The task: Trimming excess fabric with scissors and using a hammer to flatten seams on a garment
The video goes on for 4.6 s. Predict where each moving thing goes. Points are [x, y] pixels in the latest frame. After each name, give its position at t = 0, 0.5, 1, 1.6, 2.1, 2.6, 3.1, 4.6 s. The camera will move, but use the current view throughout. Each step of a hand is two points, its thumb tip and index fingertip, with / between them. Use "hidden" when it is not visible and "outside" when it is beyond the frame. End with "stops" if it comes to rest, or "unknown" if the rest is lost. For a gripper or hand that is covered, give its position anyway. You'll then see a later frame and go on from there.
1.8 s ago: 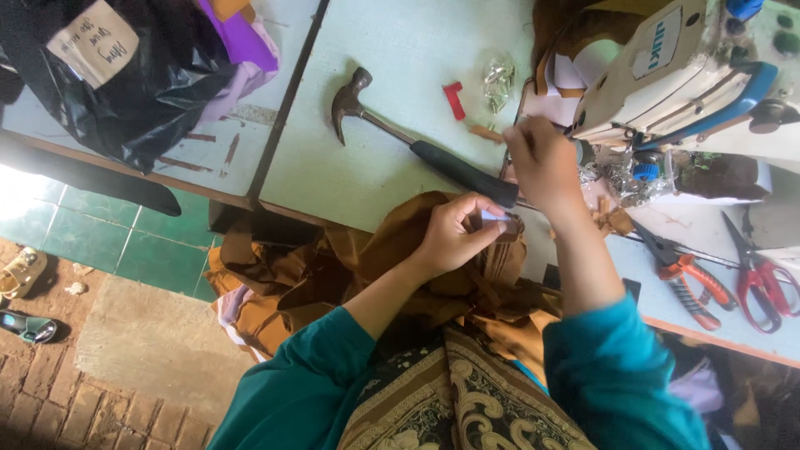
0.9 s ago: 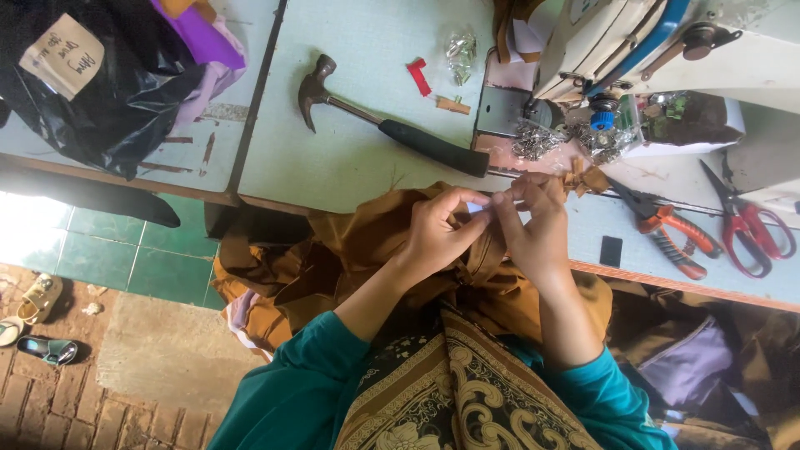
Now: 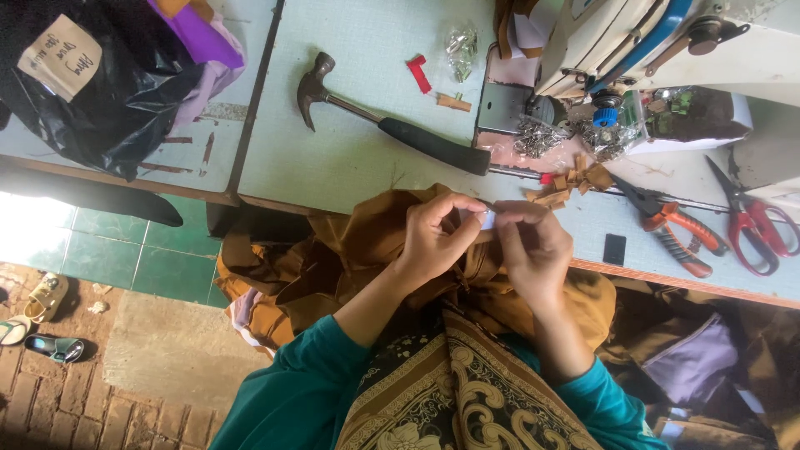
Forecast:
orange-handled pliers: [664, 220] [664, 220] [664, 220] [664, 220] [677, 233] [518, 272] [531, 266] [518, 280]
mustard-brown garment: [425, 256] [428, 257] [434, 253] [441, 255] [439, 261] [433, 260] [436, 258] [429, 262]
left hand: [480, 212]/[486, 205] [479, 218]/[490, 208] [489, 217]/[492, 211] [485, 201]/[491, 196] [479, 206]/[481, 205] [480, 201]/[483, 190] [484, 203]/[491, 187] [486, 209]/[495, 195]
right hand: [500, 216]/[499, 218] [494, 220]/[496, 214] [501, 222]/[513, 220] [627, 237]/[657, 227] [659, 241]/[688, 242] [532, 293]/[520, 305] [547, 281]/[542, 298] [533, 312]/[504, 308]

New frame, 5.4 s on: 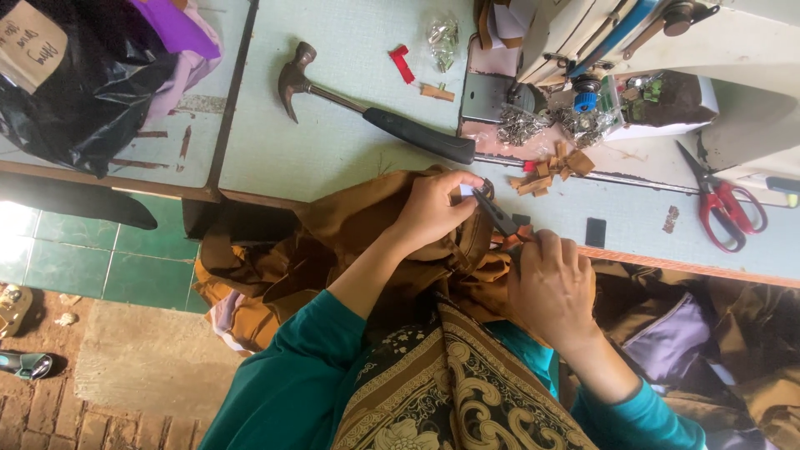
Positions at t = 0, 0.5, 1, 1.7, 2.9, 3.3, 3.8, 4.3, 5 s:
claw hammer with black grip: [368, 114] [368, 114] [368, 114] [368, 114] [368, 114] [368, 114] [360, 112] [459, 112] [532, 223]
orange-handled pliers: [520, 238] [506, 251] [529, 247] [644, 205] [641, 196] stops
mustard-brown garment: [419, 252] [421, 252] [419, 254] [430, 253] [427, 247] [423, 238] [375, 231] [392, 238] [401, 239]
left hand: [471, 202]/[480, 186] [470, 205]/[485, 188] [476, 209]/[488, 194] [488, 195]/[490, 192] [452, 203]/[450, 190] [455, 200]/[451, 200] [449, 206]/[456, 199] [462, 236]/[466, 206] [469, 264]/[479, 210]
right hand: [520, 267]/[530, 260] [498, 280]/[508, 269] [520, 282]/[525, 271] [625, 222]/[639, 211] [488, 214]/[477, 199] [465, 181]/[472, 175] [356, 120]/[361, 101] [471, 130]/[451, 98] [533, 242]/[524, 229]

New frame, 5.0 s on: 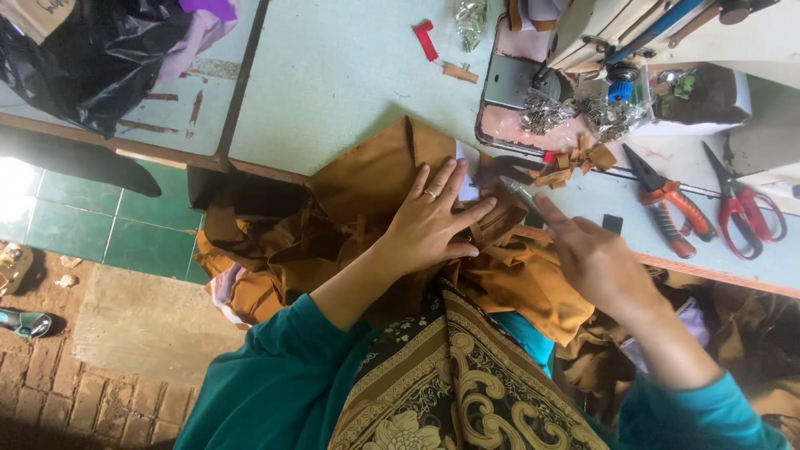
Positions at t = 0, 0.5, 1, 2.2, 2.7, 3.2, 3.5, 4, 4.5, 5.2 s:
claw hammer with black grip: [550, 217] [558, 217] [546, 220] [545, 217] [424, 101] [363, 61] [358, 65] [364, 73] stops
mustard-brown garment: [412, 225] [410, 227] [411, 227] [413, 225] [403, 224] [377, 211] [381, 207] [393, 210] [394, 212] [419, 231]
left hand: [479, 255]/[495, 201] [477, 256]/[494, 201] [473, 258]/[494, 200] [471, 259]/[492, 201] [466, 256]/[490, 200] [465, 254]/[481, 211] [458, 257]/[482, 208] [462, 251]/[489, 197] [464, 252]/[490, 197] [416, 204]/[456, 191]
right hand: [550, 237]/[541, 223] [571, 236]/[550, 197] [558, 242]/[538, 199] [557, 238]/[535, 195] [425, 113]/[398, 89] [360, 71]/[346, 54] [386, 65]/[368, 48] [470, 81]/[481, 81] [492, 71]/[473, 71] [486, 195]/[475, 184]

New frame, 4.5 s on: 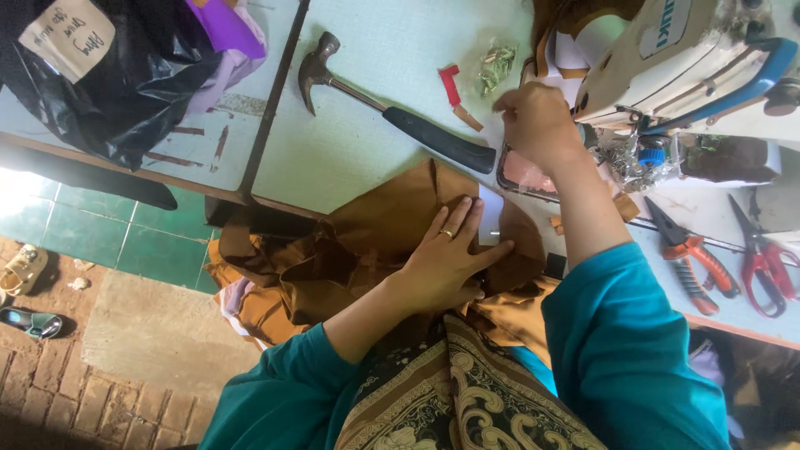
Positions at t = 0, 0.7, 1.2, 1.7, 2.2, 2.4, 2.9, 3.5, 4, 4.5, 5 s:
mustard-brown garment: [412, 250] [439, 275] [455, 288] [466, 285] [474, 287] [477, 283] [477, 269] [457, 262] [488, 276] [504, 277] [487, 266]
left hand: [482, 293]/[512, 242] [436, 246]/[477, 236] [503, 217]/[500, 218] [514, 236]/[508, 208] [541, 229]/[532, 217] [528, 253]/[517, 218] [461, 217]/[428, 235] [468, 185]/[471, 149] [457, 296]/[468, 217] [518, 210]/[498, 220] [538, 250]/[520, 211]
right hand: [517, 113]/[496, 111] [509, 245]/[498, 231] [499, 246]/[508, 240] [520, 264]/[511, 246] [518, 252]/[519, 249] [533, 240]/[533, 239] [548, 197]/[584, 190] [458, 281]/[455, 274] [513, 215]/[507, 213] [526, 247]/[531, 234] [532, 230]/[540, 211]

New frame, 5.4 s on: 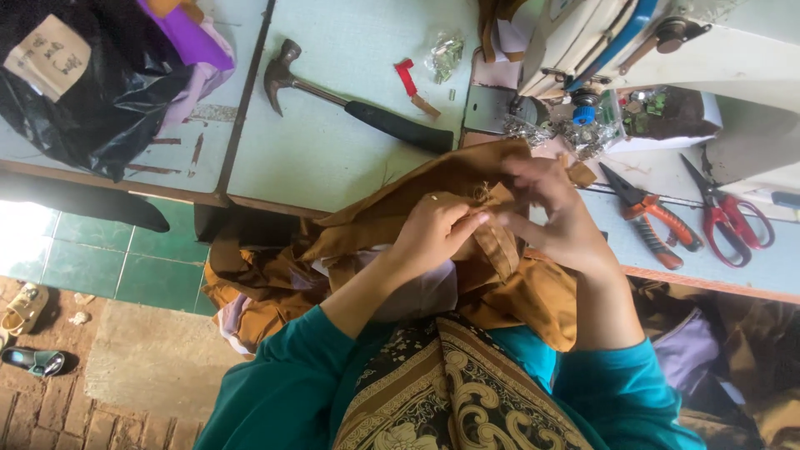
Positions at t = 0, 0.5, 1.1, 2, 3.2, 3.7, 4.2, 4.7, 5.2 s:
red-handled scissors: [719, 206] [719, 206] [720, 209] [605, 258] [530, 231] [531, 234] [533, 231] [531, 229] [564, 246]
left hand: [484, 215]/[475, 223] [474, 214]/[468, 220] [502, 214]/[507, 203] [486, 221]/[494, 211] [488, 228]/[491, 218] [487, 231]/[489, 222] [491, 227]/[493, 219] [483, 226]/[495, 217] [479, 222]/[491, 214]
right hand: [499, 220]/[510, 165] [508, 208]/[512, 203] [738, 247]/[734, 222] [590, 288]/[599, 264] [533, 264]/[542, 232] [536, 260]/[544, 230] [530, 262]/[542, 234] [529, 247]/[547, 235] [563, 270]/[570, 246]

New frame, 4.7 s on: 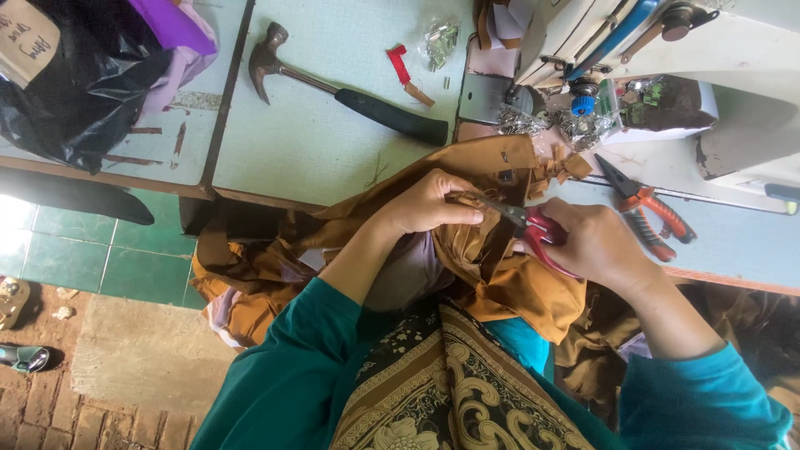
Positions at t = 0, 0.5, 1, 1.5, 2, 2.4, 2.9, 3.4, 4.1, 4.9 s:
red-handled scissors: [529, 222] [562, 240] [539, 226] [538, 225] [527, 219] [525, 216] [540, 217] [518, 213] [509, 213] [547, 228]
left hand: [480, 220]/[492, 210] [476, 216]/[488, 207] [477, 219]/[488, 212] [477, 219]/[488, 212] [477, 220]/[487, 212] [477, 221]/[477, 219] [478, 220]/[487, 213] [479, 218]/[485, 213] [481, 223]/[486, 209] [479, 213]/[489, 204]
right hand: [526, 241]/[544, 228] [560, 264]/[568, 239] [533, 255]/[552, 228] [533, 254]/[550, 229] [522, 248]/[540, 218] [519, 250]/[539, 216] [546, 237]/[558, 214] [519, 224]/[536, 202] [522, 229]/[534, 208] [543, 250]/[569, 233]

